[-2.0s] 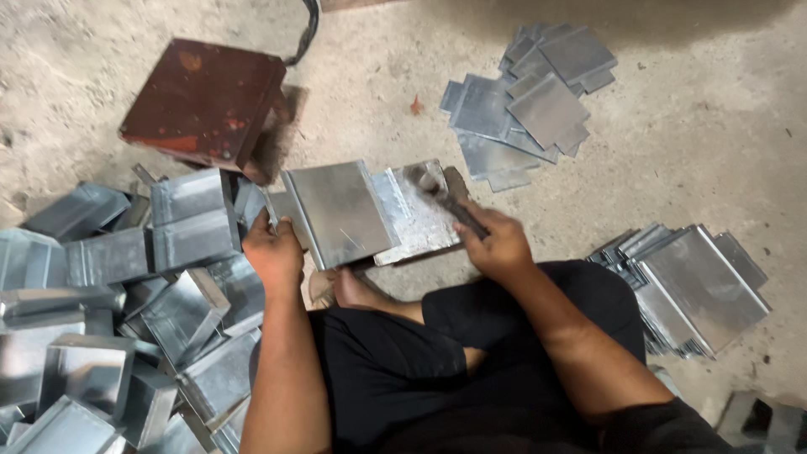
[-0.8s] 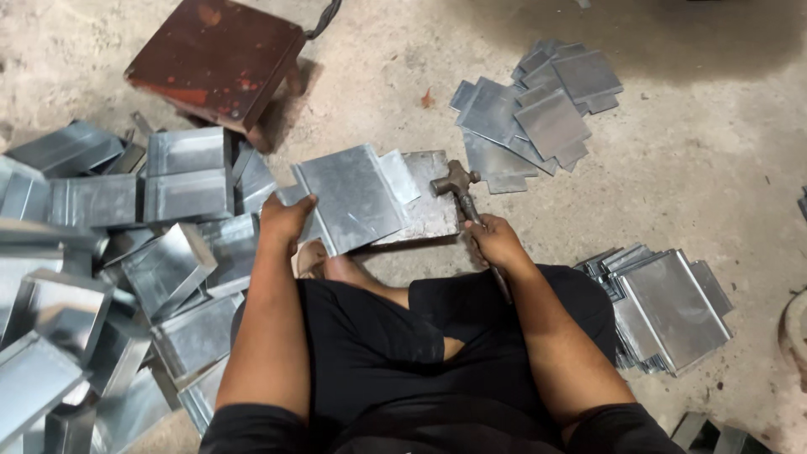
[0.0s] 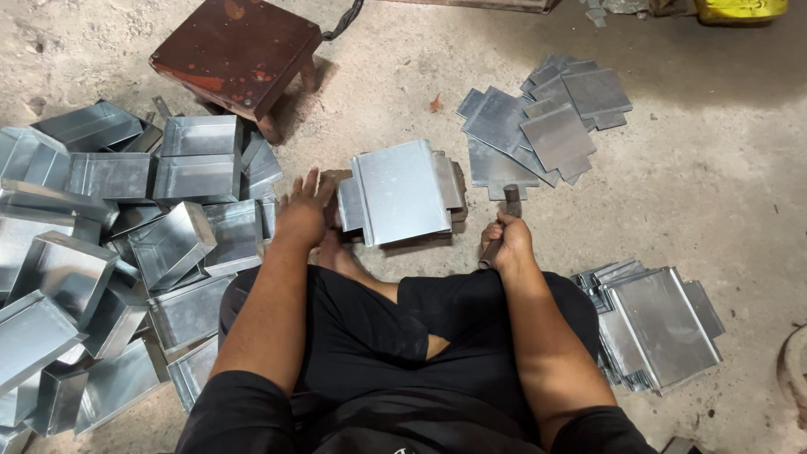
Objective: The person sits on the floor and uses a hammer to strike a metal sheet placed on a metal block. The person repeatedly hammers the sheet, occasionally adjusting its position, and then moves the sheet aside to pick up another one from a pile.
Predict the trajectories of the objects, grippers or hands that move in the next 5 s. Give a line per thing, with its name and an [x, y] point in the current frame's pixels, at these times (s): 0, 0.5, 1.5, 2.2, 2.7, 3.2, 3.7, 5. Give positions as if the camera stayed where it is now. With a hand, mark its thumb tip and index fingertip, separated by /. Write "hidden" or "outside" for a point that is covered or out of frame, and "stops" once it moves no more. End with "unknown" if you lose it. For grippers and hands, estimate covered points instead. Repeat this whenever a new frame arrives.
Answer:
notched metal sheet: [401, 193] [407, 195] [389, 210] [389, 208] [388, 206] [392, 203] [388, 199] [389, 193]
ball-peen hammer: [504, 223] [498, 219] [686, 253] [567, 190] [659, 143] [512, 121] [468, 179] [495, 162]
left hand: [316, 220]/[334, 175] [360, 204]/[342, 207] [360, 206]/[333, 227] [361, 202]/[334, 233] [358, 201]/[331, 231] [358, 199]/[331, 226] [363, 200]/[330, 224] [360, 192]/[327, 219]
right hand: [499, 212]/[501, 222] [491, 211]/[491, 220] [586, 222]/[615, 207] [514, 208]/[539, 185] [577, 206]/[591, 170] [517, 189]/[530, 163] [481, 217]/[491, 200] [498, 211]/[507, 190]

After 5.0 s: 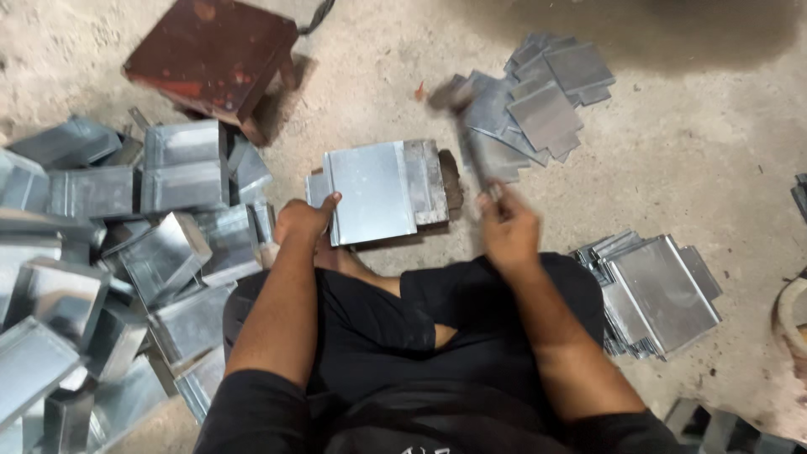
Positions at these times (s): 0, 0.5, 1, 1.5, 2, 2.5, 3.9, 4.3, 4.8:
notched metal sheet: [371, 192] [371, 194] [370, 192] [365, 188] [369, 192] [368, 191] [363, 182] stops
ball-peen hammer: [474, 151] [440, 201] [532, 178] [649, 86] [479, 137] [448, 188] [528, 132] [432, 197] [457, 198]
left hand: [341, 193]/[310, 223] [340, 193]/[310, 221] [338, 193]/[308, 219] [346, 198]/[306, 214] [347, 198]/[309, 212] [345, 194]/[304, 206] stops
right hand: [481, 200]/[488, 179] [460, 223]/[465, 200] [512, 211]/[526, 188] [569, 157]/[589, 123] [476, 177]/[495, 141] [450, 206]/[461, 178] [504, 176]/[533, 141] [433, 210]/[443, 188] [438, 219]/[449, 197]

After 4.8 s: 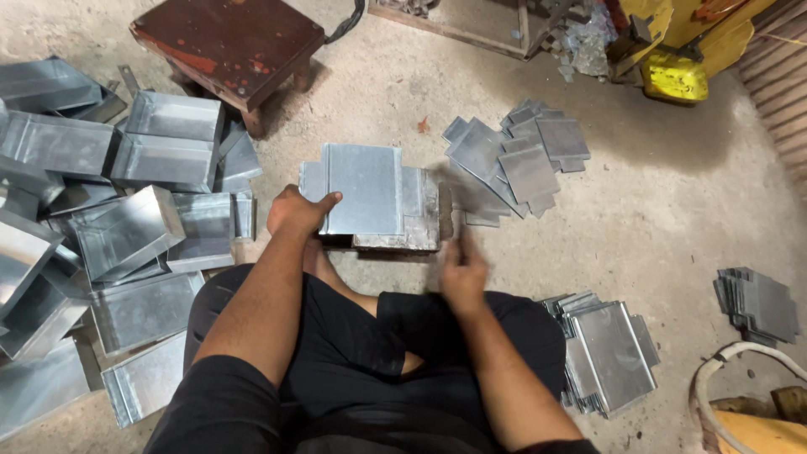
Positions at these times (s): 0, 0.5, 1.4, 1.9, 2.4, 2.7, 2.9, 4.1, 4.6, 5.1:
notched metal sheet: [362, 189] [359, 187] [360, 184] [361, 182] [358, 180] [353, 184] [354, 184] [346, 176] stops
ball-peen hammer: [459, 224] [532, 216] [459, 189] [428, 227] [481, 228] [486, 180] [528, 220] [424, 247] [438, 252] [446, 253]
left hand: [341, 198]/[297, 201] [338, 194]/[295, 200] [335, 195]/[291, 201] [337, 190]/[292, 196] [334, 192]/[290, 198] [330, 191]/[285, 195] [330, 192]/[284, 195] [323, 187]/[277, 187] [301, 184]/[280, 184] [274, 181]/[283, 177]
right hand: [438, 241]/[451, 221] [489, 226]/[507, 205] [457, 223]/[466, 209] [439, 239]/[446, 222] [466, 239]/[473, 228] [483, 226]/[495, 207] [493, 244]/[499, 230] [426, 270]/[426, 254] [438, 261]/[429, 271] [440, 262]/[437, 268]

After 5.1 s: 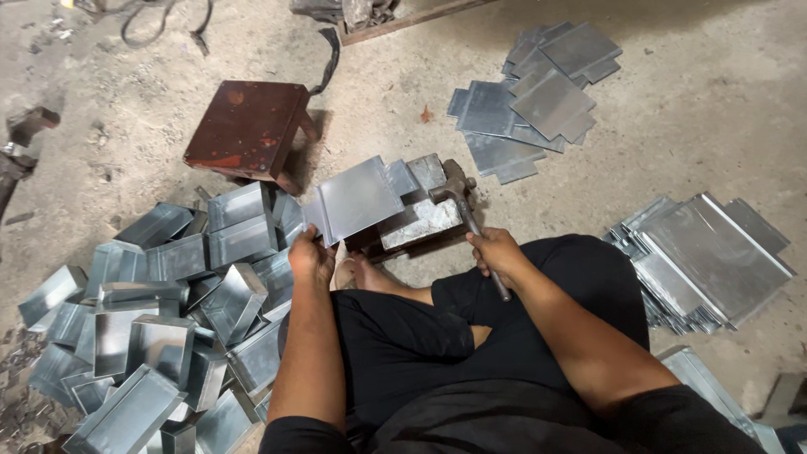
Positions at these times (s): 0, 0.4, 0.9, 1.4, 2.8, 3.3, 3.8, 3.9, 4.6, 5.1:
notched metal sheet: [359, 199] [358, 203] [387, 209] [397, 213] [391, 214] [404, 222] [402, 221] [403, 222] [387, 227] [381, 211]
ball-peen hammer: [472, 224] [468, 223] [493, 219] [482, 177] [461, 191] [440, 198] [424, 177] [433, 177] [462, 171] [477, 169]
left hand: [310, 226]/[316, 220] [310, 229]/[317, 225] [346, 246]/[362, 235] [371, 253]/[390, 224] [373, 256]/[390, 231] [388, 270]/[402, 241] [383, 259]/[401, 241] [384, 263]/[401, 242] [353, 254]/[371, 240] [379, 165]/[388, 165]
right hand: [469, 235]/[470, 242] [463, 237]/[468, 247] [484, 231]/[486, 238] [486, 215]/[495, 188] [472, 215]/[474, 186] [448, 210]/[450, 183] [431, 199]/[433, 170] [440, 204]/[443, 178] [467, 198]/[472, 184] [472, 187]/[477, 176]

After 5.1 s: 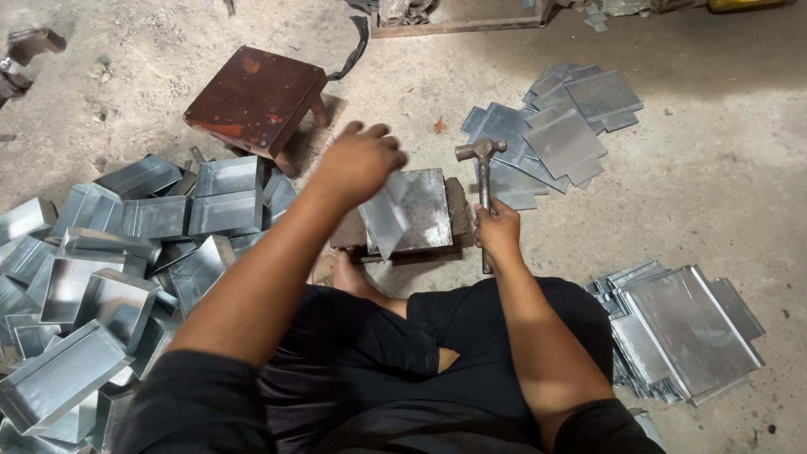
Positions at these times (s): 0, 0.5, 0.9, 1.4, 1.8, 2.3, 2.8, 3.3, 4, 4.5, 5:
notched metal sheet: [382, 212] [401, 203] [409, 204] [391, 220] [369, 188] [385, 212] [391, 211] [386, 213] [377, 208] stops
ball-peen hammer: [484, 189] [501, 200] [497, 199] [497, 198] [496, 199] [496, 204] [500, 162] [477, 196] [473, 215] [443, 251] [527, 268]
left hand: [390, 165]/[399, 167] [408, 141]/[415, 145] [429, 144]/[439, 144] [371, 232]/[323, 207] [338, 198]/[314, 183] [345, 252]/[357, 234] [362, 218]/[322, 211] [361, 212]/[327, 206] [351, 205]/[316, 207] stops
right hand: [477, 206]/[483, 196] [489, 206]/[490, 209] [483, 204]/[484, 206] [484, 204]/[485, 209] [482, 207]/[484, 209] [482, 211]/[485, 209] [485, 197]/[500, 174] [471, 214]/[479, 192] [470, 247]/[473, 236] [449, 269]/[454, 258] [471, 255]/[477, 270]

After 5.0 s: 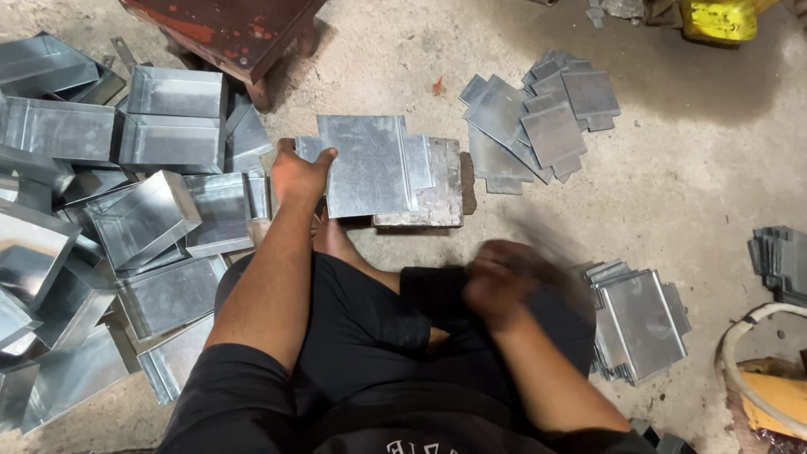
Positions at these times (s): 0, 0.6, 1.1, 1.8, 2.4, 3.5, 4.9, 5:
ball-peen hammer: [536, 265] [571, 289] [678, 281] [671, 341] [649, 305] [565, 183] [676, 316] [625, 333]
right hand: [480, 242]/[479, 258] [528, 285]/[514, 268] [616, 298]/[559, 267] [574, 294]/[545, 264] [569, 260]/[538, 255] [555, 218]/[524, 225] [604, 289]/[577, 255] [557, 289]/[536, 258]

